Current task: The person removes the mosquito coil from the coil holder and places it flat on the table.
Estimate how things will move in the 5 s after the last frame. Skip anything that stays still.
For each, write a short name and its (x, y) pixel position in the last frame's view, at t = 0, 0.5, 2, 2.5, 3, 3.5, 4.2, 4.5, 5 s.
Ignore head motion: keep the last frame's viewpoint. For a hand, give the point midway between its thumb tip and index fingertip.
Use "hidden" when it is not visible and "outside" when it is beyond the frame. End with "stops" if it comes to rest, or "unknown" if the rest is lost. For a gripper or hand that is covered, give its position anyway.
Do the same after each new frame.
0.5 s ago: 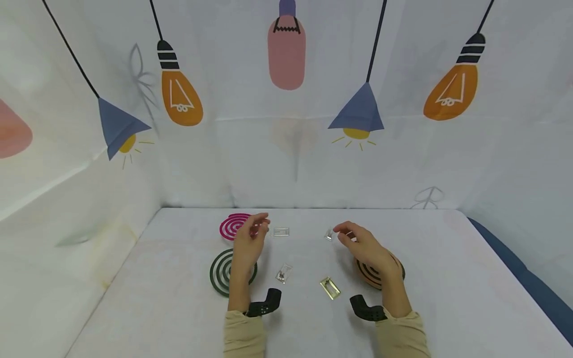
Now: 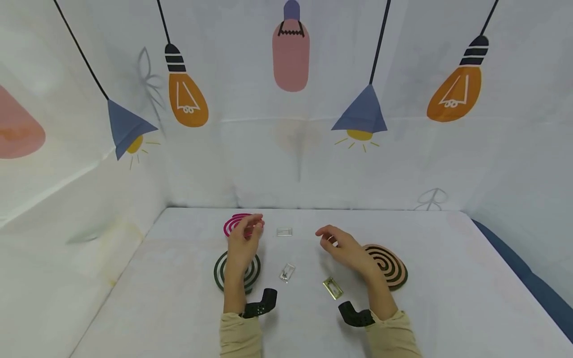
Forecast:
green mosquito coil: (236, 271) (236, 271) (236, 271) (236, 270) (236, 268) (236, 266) (241, 260) (246, 258) (252, 255)
left hand: (260, 222) (259, 223) (219, 249) (224, 256) (224, 255) (224, 253) (228, 249) (232, 247) (239, 244)
right hand: (319, 241) (312, 244) (264, 259) (256, 267) (255, 268) (254, 267) (259, 261) (263, 258) (269, 252)

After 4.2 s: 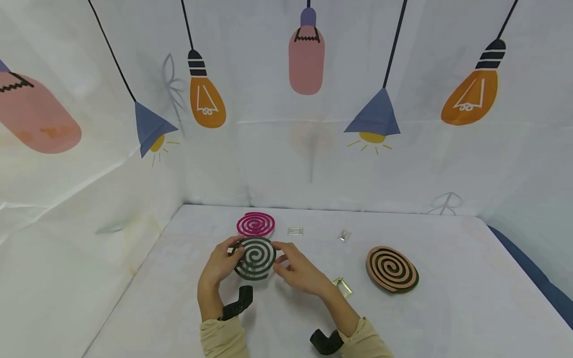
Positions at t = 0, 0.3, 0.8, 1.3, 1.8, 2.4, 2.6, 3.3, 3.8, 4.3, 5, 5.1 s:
green mosquito coil: (254, 257) (259, 254) (265, 251) (269, 249) (275, 247) (283, 246) (285, 246) (294, 244) (299, 243) (305, 242) (316, 240) (318, 240)
left hand: (242, 246) (246, 244) (252, 241) (255, 239) (261, 237) (270, 236) (272, 236) (280, 236) (287, 235) (291, 234) (299, 233) (301, 233)
right hand: (272, 258) (276, 254) (282, 249) (288, 246) (293, 242) (299, 241) (300, 240) (308, 238) (314, 235) (320, 234) (333, 230) (335, 230)

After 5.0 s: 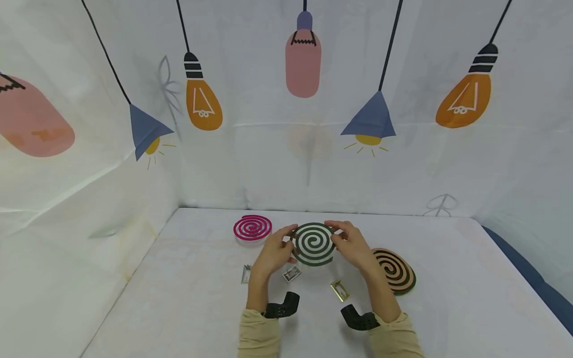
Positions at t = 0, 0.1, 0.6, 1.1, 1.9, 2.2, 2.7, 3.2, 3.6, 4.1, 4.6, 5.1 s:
green mosquito coil: (313, 243) (315, 243) (323, 242) (329, 242) (336, 242) (339, 242) (343, 244) (347, 245) (348, 246) (350, 247) stops
left hand: (296, 236) (298, 235) (304, 233) (311, 234) (318, 235) (321, 237) (325, 239) (328, 241) (329, 242) (331, 243) (333, 245) (336, 247)
right hand: (330, 232) (333, 232) (341, 232) (348, 230) (355, 231) (358, 232) (362, 233) (367, 234) (369, 235) (369, 235) (371, 237) (373, 239)

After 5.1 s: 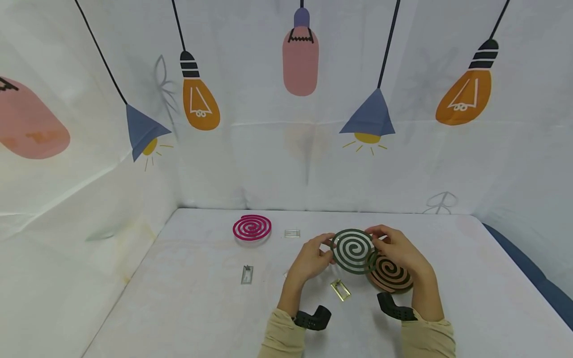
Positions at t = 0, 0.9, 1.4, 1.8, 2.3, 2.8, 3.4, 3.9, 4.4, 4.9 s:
green mosquito coil: (354, 250) (365, 255) (373, 258) (380, 261) (384, 262) (388, 264) stops
left hand: (335, 247) (347, 254) (355, 258) (361, 260) (364, 261) (368, 265) (369, 266) (357, 253) (312, 232) (288, 228)
right hand: (373, 238) (382, 241) (387, 244) (392, 246) (395, 245) (397, 247) (399, 248) (394, 237) (351, 231) (325, 233)

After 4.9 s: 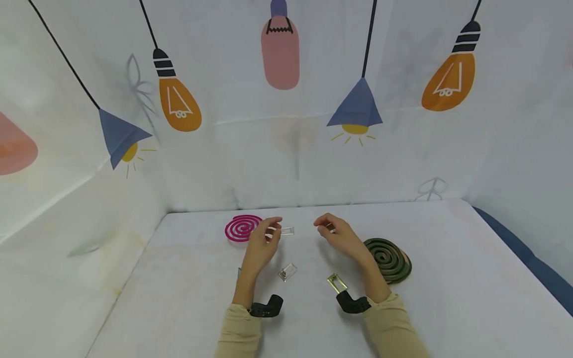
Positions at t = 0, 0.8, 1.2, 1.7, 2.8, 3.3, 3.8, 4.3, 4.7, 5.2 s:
left hand: (281, 227) (256, 227) (240, 223) (221, 226) (226, 231) (228, 231) (228, 231) (227, 229) stops
right hand: (318, 229) (291, 230) (285, 230) (273, 224) (265, 219) (262, 222) stops

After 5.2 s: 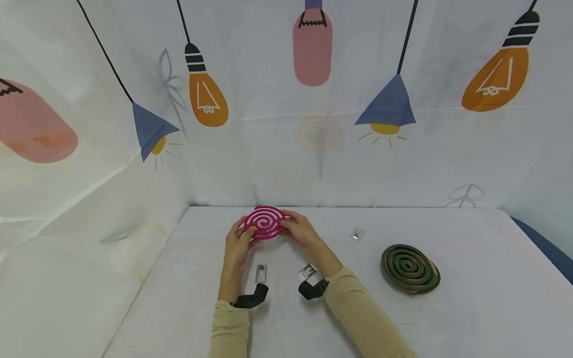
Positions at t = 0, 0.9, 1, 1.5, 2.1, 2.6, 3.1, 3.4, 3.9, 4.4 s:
pink mosquito coil: (264, 222) (275, 227) (276, 227) (281, 228) (289, 230) (296, 231) (302, 231) (306, 231) (311, 231) (317, 231)
left hand: (248, 223) (257, 224) (258, 224) (263, 226) (271, 227) (279, 228) (285, 228) (289, 228) (294, 229) (299, 230)
right hand: (280, 218) (292, 224) (293, 224) (298, 225) (305, 228) (313, 228) (319, 228) (323, 229) (328, 229) (335, 227)

